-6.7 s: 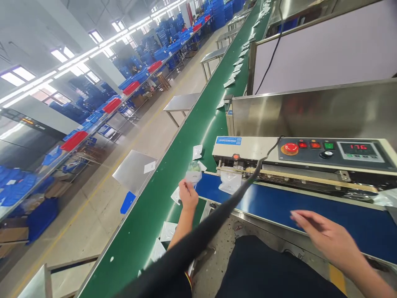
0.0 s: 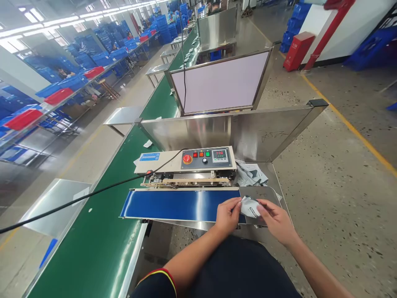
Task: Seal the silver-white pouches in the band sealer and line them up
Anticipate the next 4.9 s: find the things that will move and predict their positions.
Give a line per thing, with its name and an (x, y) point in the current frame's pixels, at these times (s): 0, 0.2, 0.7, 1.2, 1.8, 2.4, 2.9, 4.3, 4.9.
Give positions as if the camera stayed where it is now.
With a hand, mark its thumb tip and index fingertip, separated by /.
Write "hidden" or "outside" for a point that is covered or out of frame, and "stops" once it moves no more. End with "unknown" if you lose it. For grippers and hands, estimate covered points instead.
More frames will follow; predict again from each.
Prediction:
silver-white pouch: (250, 207) (245, 207) (232, 204) (244, 199) (236, 195) (199, 195) (134, 190) stops
silver-white pouch: hidden hidden hidden hidden hidden (247, 172) (260, 202) (129, 184) (129, 184)
silver-white pouch: hidden hidden hidden hidden hidden hidden hidden (257, 175) (259, 192)
left hand: (241, 203)/(245, 201) (238, 198)/(242, 198) (227, 199)/(230, 198) (240, 195)/(242, 197) (232, 189)/(233, 195) (204, 197)/(204, 196) (253, 197)/(253, 193) (216, 195)/(217, 193) (250, 191)/(254, 193)
right hand: (258, 203)/(252, 203) (259, 205)/(249, 204) (241, 203)/(238, 203) (254, 196)/(253, 197) (246, 189)/(248, 193) (258, 172)/(257, 170) (264, 187)/(273, 194) (269, 170)/(270, 175) (268, 188)/(266, 196)

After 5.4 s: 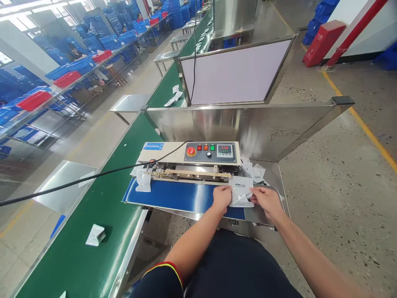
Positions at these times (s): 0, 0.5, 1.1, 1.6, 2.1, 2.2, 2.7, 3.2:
silver-white pouch: (241, 191) (209, 187) (131, 176) stops
silver-white pouch: hidden (255, 173) (259, 184) (241, 192) (209, 189) (203, 187) (174, 185) (174, 185)
silver-white pouch: hidden hidden hidden (257, 170) (257, 171) (256, 171) (265, 191) (243, 192)
left hand: (235, 183)/(234, 191) (209, 188)/(208, 186) (252, 186)/(253, 189) (234, 182)/(235, 192) (202, 189)/(201, 188) (204, 190)/(206, 189) (256, 188)/(261, 187) (235, 182)/(235, 188)
right hand: (247, 187)/(251, 192) (258, 174)/(264, 178) (266, 181)/(266, 190) (246, 185)/(250, 191) (264, 175)/(268, 179) (265, 172)/(268, 178) (265, 180)/(270, 189) (247, 188)/(252, 193)

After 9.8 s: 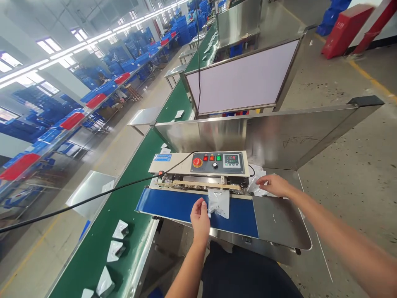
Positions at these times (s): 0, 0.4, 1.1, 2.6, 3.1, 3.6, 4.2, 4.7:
silver-white pouch: (258, 184) (261, 177) (263, 215) (179, 200) (179, 200) hidden hidden hidden
bunch of silver-white pouches: hidden hidden hidden (141, 211) (141, 211) (144, 217) (145, 209) (137, 230)
left hand: (205, 199)/(203, 199) (225, 208)/(226, 206) (252, 204)/(256, 212) (154, 227)/(152, 226) (134, 250)/(141, 249) (137, 224)/(141, 224) (151, 217)/(153, 218) (139, 231)/(142, 231)
right hand: (257, 188)/(255, 185) (265, 180)/(267, 182) (269, 207)/(271, 210) (185, 240)/(190, 241) (142, 206)/(145, 201) (151, 193)/(153, 194) unknown

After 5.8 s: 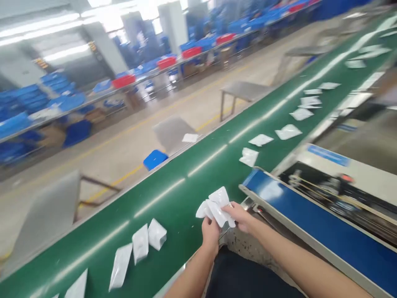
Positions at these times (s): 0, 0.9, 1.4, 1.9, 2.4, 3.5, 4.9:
bunch of silver-white pouches: (216, 208) outside outside stops
left hand: (220, 211)/(218, 213) outside outside outside outside outside outside
right hand: (220, 208)/(224, 206) outside outside outside outside unknown

